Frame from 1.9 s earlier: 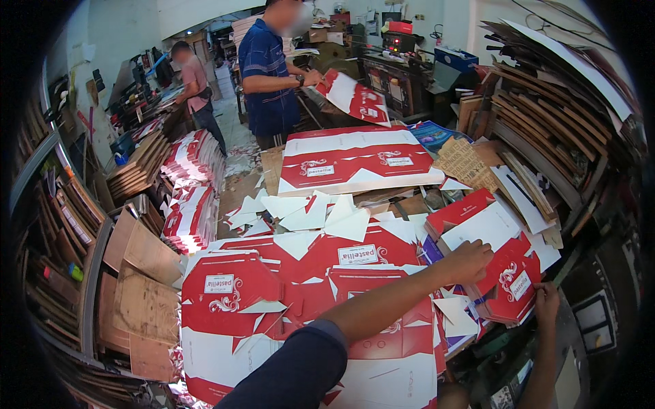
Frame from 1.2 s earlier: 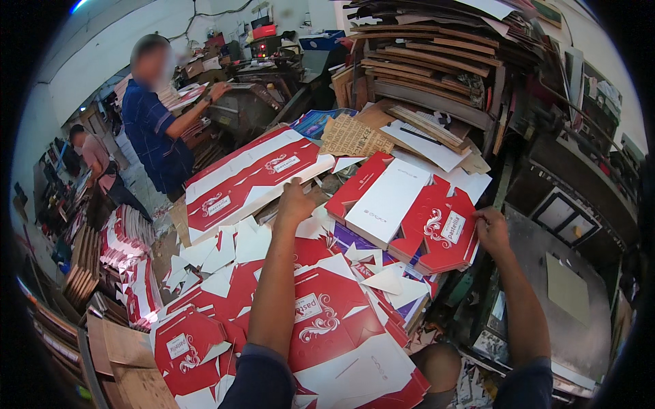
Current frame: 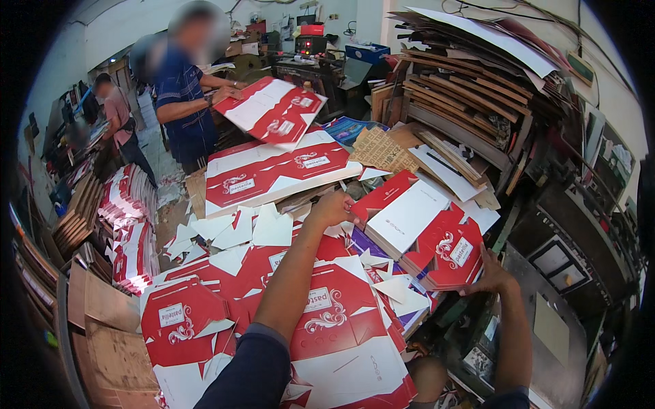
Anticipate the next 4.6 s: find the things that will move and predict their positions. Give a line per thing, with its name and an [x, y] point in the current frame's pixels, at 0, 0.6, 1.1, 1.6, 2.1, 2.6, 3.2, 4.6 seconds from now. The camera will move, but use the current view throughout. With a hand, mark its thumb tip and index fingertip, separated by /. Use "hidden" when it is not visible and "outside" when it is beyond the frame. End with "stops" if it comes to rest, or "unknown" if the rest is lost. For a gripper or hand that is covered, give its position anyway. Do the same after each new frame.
left hand: [355, 222]/[350, 206] [355, 220]/[346, 209] [355, 227]/[348, 216] [354, 223]/[350, 214] [353, 224]/[349, 215] [357, 224]/[344, 217] [351, 219]/[341, 215] [356, 224]/[344, 222]

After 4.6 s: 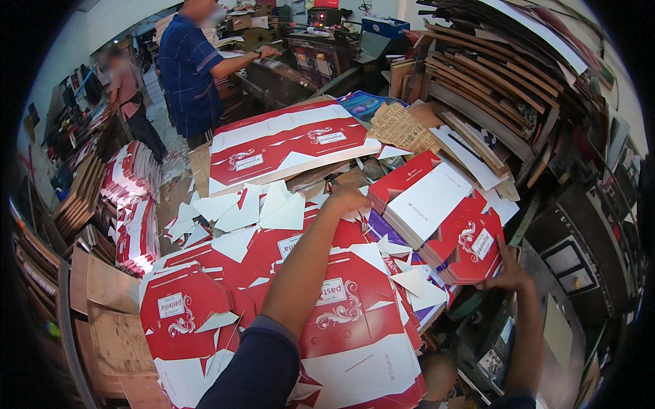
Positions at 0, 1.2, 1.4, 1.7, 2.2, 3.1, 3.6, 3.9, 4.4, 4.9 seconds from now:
left hand: [372, 206]/[358, 203] [368, 201]/[357, 200] [369, 202]/[353, 198] [368, 202]/[356, 202] [364, 197]/[353, 203] [318, 94]/[256, 77] [449, 203]/[449, 202] [453, 268]/[443, 264] [450, 258]/[434, 257] [434, 204]/[423, 209]

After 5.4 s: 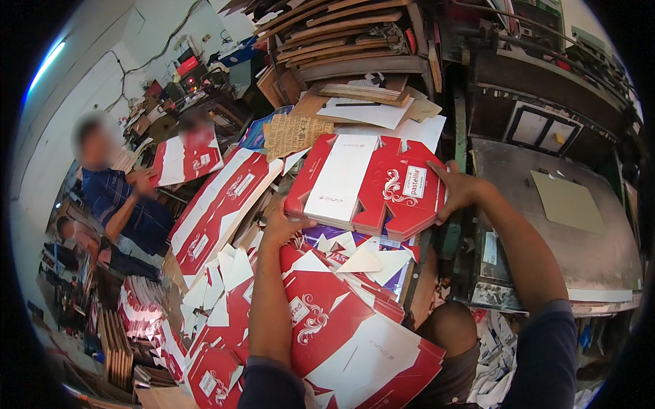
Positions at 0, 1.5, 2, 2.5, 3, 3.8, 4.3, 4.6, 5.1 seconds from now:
left hand: [311, 223]/[293, 199] [311, 218]/[294, 199] [316, 219]/[297, 197] [315, 221]/[297, 201] [288, 204]/[283, 202] [196, 198]/[167, 190] [299, 267]/[273, 243] [258, 256]/[212, 251] [294, 265]/[276, 247]
right hand: [442, 226]/[432, 159] [433, 182]/[453, 154] [433, 169]/[429, 177] [434, 168]/[437, 169] [426, 168]/[432, 172] [426, 164]/[436, 169] [434, 160]/[437, 164] stops

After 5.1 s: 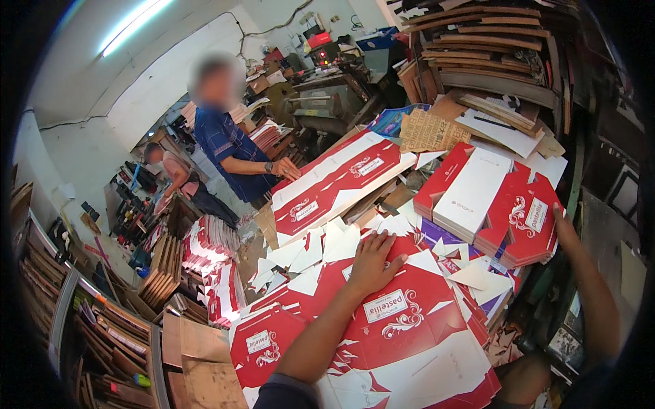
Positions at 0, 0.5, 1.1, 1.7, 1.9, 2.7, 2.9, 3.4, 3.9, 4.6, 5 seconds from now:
bundle of red and white die-cut box sheets: [266, 353] [266, 353] [266, 353] [266, 353] [266, 353] [266, 353] [277, 388] [273, 391] outside [254, 399] [167, 408]
left hand: [405, 258]/[392, 234] [405, 258]/[392, 234] [411, 254]/[396, 231] [406, 241]/[397, 222] [235, 204]/[247, 182] [239, 377]/[239, 373] [259, 376]/[252, 365] [262, 381]/[254, 368] [251, 408]/[253, 399] outside outside
right hand: [556, 203]/[554, 206] [555, 203]/[555, 209] [559, 195]/[549, 199] [561, 187]/[552, 195] [562, 188]/[557, 194] [379, 283]/[382, 269] [312, 310]/[325, 295] [291, 308]/[322, 302] [252, 368]/[258, 350] [368, 348]/[379, 317] [369, 347]/[379, 316]

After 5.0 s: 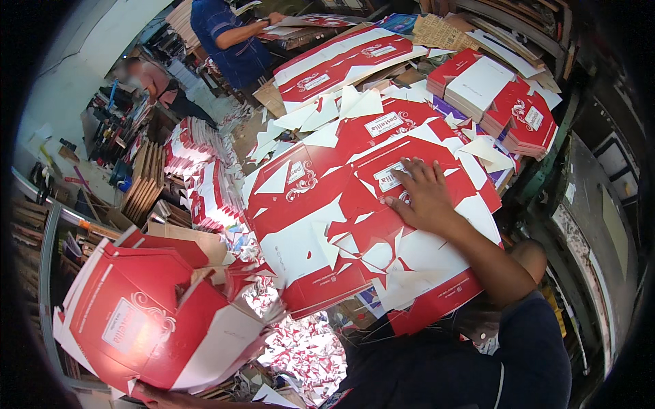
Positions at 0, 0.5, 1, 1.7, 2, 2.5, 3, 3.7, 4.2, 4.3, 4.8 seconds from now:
bundle of red and white die-cut box sheets: [164, 322] [177, 315] [294, 185] [320, 236] stops
bundle of red and white die-cut box sheets: [425, 220] [422, 218] [588, 116] [450, 57] [366, 104] [352, 97] [343, 94] [360, 47] [347, 69] [337, 70] [331, 83]
left hand: [133, 380]/[135, 376] [133, 300]/[141, 275] [217, 200]/[237, 186] [286, 185]/[297, 147] [292, 168]/[295, 161] [224, 160]/[247, 152] [204, 159]/[215, 157] [146, 227]/[160, 228] [252, 182]/[220, 168] [274, 171]/[245, 147] [313, 181]/[291, 165]
right hand: [392, 199]/[400, 169] [480, 242]/[491, 232] [614, 240]/[622, 225] [573, 168]/[572, 125] [428, 154]/[434, 130] [407, 146]/[410, 129] [406, 150]/[409, 133] [427, 125]/[427, 113] [417, 123]/[414, 113] [412, 124]/[410, 115] [400, 143]/[403, 125]

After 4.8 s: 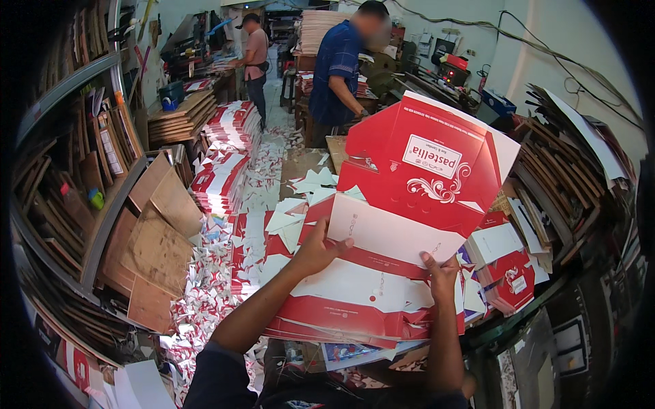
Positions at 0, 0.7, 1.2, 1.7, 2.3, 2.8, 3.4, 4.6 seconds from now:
bundle of red and white die-cut box sheets: [420, 189] [385, 174] [377, 204] [357, 229] [233, 241] [314, 237] [301, 224] [309, 205]
left hand: [353, 241]/[340, 218] [339, 142]/[271, 87] [370, 102]/[323, 112] [342, 101]/[293, 113] [172, 93]/[149, 121] [262, 105]/[226, 134] [242, 103]/[216, 134] [263, 109]/[227, 141]
right hand: [425, 254]/[432, 243] [425, 247]/[427, 233] [451, 217]/[457, 192] [524, 179]/[505, 177] [349, 215]/[313, 196] [362, 224]/[355, 223] [453, 207]/[443, 211] [367, 217]/[365, 210]

